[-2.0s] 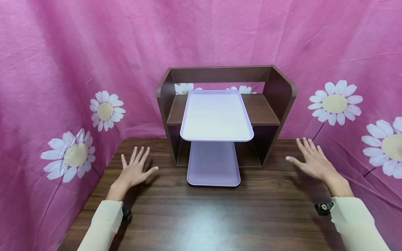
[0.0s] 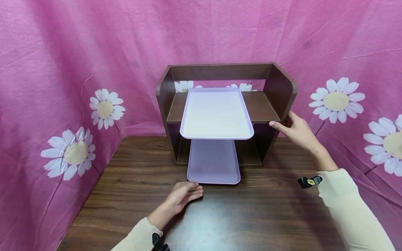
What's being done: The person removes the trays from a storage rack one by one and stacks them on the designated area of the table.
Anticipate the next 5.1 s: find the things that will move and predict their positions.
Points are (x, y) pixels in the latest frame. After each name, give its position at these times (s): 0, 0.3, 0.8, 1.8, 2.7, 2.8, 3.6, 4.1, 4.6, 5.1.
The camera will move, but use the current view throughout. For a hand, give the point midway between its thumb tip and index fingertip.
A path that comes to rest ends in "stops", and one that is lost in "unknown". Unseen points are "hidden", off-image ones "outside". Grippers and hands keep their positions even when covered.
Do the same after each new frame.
left hand: (201, 188) (205, 188) (208, 184) (203, 176) (201, 177) (200, 178) (196, 174) (193, 175) (188, 172) (182, 169)

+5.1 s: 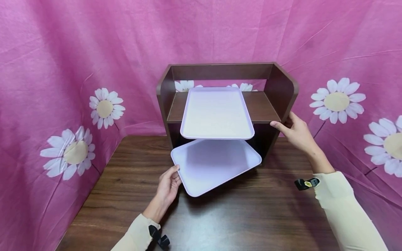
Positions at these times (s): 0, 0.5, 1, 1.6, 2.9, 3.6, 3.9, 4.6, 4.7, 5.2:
lavender plastic tray: (216, 162) (218, 164) (220, 167) (222, 173) (221, 194) (221, 197) stops
left hand: (182, 168) (179, 168) (178, 168) (179, 171) (183, 184) (185, 188) (188, 190) (186, 191) stops

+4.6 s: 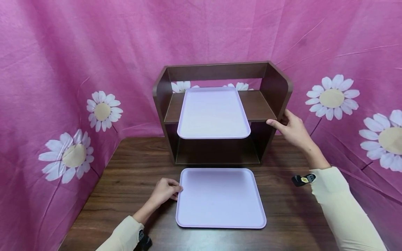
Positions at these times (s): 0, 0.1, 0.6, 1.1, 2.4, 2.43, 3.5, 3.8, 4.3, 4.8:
left hand: (185, 191) (184, 192) (183, 191) (181, 183) (198, 150) (198, 149) (210, 137) (212, 135) (209, 132) (203, 130)

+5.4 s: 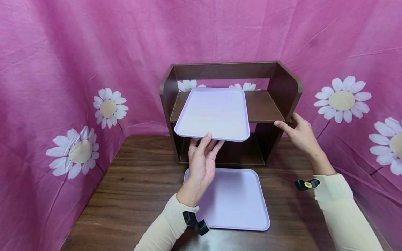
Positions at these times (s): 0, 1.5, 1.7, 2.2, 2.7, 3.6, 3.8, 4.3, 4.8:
lavender plastic tray: (215, 112) (219, 113) (221, 114) (226, 116) (232, 120) (238, 126) (239, 129) (239, 136) (236, 143)
left hand: (210, 133) (197, 134) (196, 134) (194, 134) (190, 135) (185, 135) (184, 135) (182, 139) (179, 143)

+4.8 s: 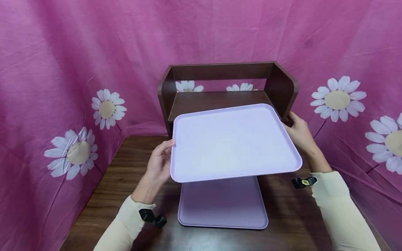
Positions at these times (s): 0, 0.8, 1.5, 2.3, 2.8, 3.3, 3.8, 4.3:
lavender plastic tray: (234, 142) (228, 157) (225, 169) (220, 180) (221, 186) (220, 190) (220, 192) hidden
left hand: (177, 143) (176, 154) (178, 164) (179, 175) (181, 181) (182, 185) (183, 187) unknown

